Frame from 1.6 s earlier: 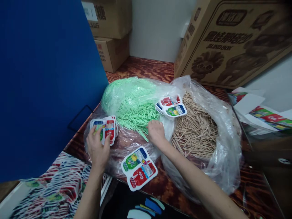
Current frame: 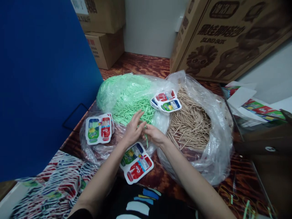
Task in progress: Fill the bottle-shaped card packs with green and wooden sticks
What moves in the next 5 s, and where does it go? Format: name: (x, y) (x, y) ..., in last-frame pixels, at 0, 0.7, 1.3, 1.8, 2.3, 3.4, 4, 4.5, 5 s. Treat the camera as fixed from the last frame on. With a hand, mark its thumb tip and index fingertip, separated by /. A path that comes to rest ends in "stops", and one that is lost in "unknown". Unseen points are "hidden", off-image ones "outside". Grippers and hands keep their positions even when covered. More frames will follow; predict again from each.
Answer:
bottle-shaped card pack: (136, 163) (136, 163) (136, 163) (138, 162) (135, 158) (130, 152) (145, 156) (149, 150) (154, 152)
bunch of green sticks: (146, 132) (143, 134) (143, 138) (142, 138) (142, 138) (142, 137) (151, 129) (146, 140) hidden
left hand: (143, 122)/(145, 115) (139, 134)/(143, 127) (137, 138)/(140, 136) (134, 153)/(133, 147) (128, 146)/(131, 145) (122, 143)/(124, 143) (138, 144)/(140, 145) (141, 140)/(144, 137) (147, 148)/(146, 142)
right hand: (140, 129)/(142, 129) (142, 137)/(141, 138) (142, 140)/(140, 142) (141, 140)/(139, 142) (142, 140)/(140, 142) (143, 140)/(140, 142) (154, 123)/(152, 124) (152, 137)/(149, 132) (156, 141)/(149, 139)

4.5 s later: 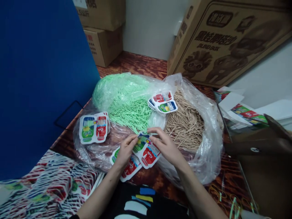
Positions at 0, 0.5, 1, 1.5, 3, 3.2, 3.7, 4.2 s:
bottle-shaped card pack: (146, 150) (151, 152) (149, 153) (148, 151) (150, 152) (151, 153) (149, 152) (148, 152)
bunch of wooden sticks: hidden hidden hidden (194, 137) (174, 145) (174, 148) (169, 153) (169, 153)
left hand: (137, 139)/(140, 137) (143, 147)/(143, 142) (149, 151)/(148, 150) (151, 150)/(147, 153) (153, 153)/(151, 153) (154, 154)/(151, 154) (152, 153)/(149, 154) (151, 153)/(149, 154)
right hand: (149, 137)/(146, 132) (152, 141)/(145, 139) (156, 146)/(159, 153) (187, 140)/(182, 138) (175, 147)/(174, 142) (173, 149)/(169, 148) (168, 151)/(163, 152) (166, 151)/(162, 152)

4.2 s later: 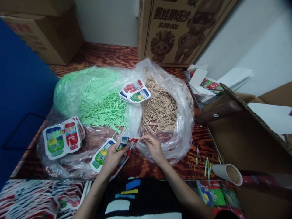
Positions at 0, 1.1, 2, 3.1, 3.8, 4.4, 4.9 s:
bottle-shaped card pack: (126, 146) (129, 146) (128, 147) (130, 149) (129, 146) (124, 142) (114, 142)
bunch of wooden sticks: (147, 141) (145, 139) (161, 124) (145, 128) (140, 129) (138, 131) (141, 136)
left hand: (130, 146)/(128, 148) (131, 147)/(131, 148) (130, 147)/(130, 149) (133, 149)/(130, 152) (132, 146)/(129, 146) (124, 142)/(123, 140) (112, 143)/(111, 141)
right hand: (144, 139)/(141, 141) (142, 138)/(139, 139) (161, 121)/(161, 123) (144, 119)/(145, 118) (135, 131)/(132, 135) (137, 128)/(136, 131) (139, 136)/(139, 140)

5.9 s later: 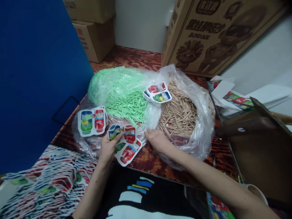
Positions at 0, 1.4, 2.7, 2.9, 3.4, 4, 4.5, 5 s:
bottle-shaped card pack: (122, 133) (139, 149) (128, 151) (128, 152) (129, 153) (130, 146) (116, 141) (90, 126)
bunch of wooden sticks: hidden (154, 138) (135, 146) (133, 146) hidden hidden hidden hidden
left hand: (123, 134)/(119, 132) (138, 148)/(135, 148) (128, 148)/(127, 147) (128, 149)/(126, 147) (129, 149)/(128, 147) (130, 145)/(128, 144) (115, 139)/(114, 139) (86, 125)/(77, 121)
right hand: (150, 136)/(147, 137) (156, 132)/(156, 133) (139, 140)/(135, 143) (137, 141)/(133, 142) (134, 142)/(130, 143) (139, 139)/(139, 141) (125, 130)/(122, 127) (92, 118)/(97, 113)

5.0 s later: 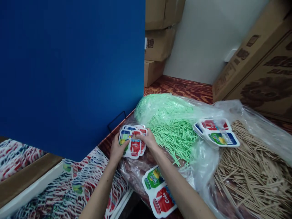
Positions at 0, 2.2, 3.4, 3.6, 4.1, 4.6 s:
stack of filled card packs: (134, 136) (135, 155) (138, 150) (137, 154) (93, 187) (99, 204)
left hand: (128, 140)/(122, 133) (134, 167)/(127, 145) (136, 164)/(129, 146) (133, 165)/(127, 148) (95, 189)/(99, 172) (97, 209)/(99, 197)

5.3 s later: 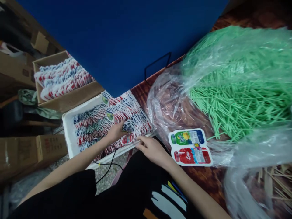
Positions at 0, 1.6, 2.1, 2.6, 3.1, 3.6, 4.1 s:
stack of filled card packs: (129, 131) (134, 127) (134, 127) hidden hidden hidden hidden
right hand: (138, 146)/(135, 143) (157, 151)/(151, 147) (159, 154)/(154, 150) (208, 158)/(199, 148) outside outside outside

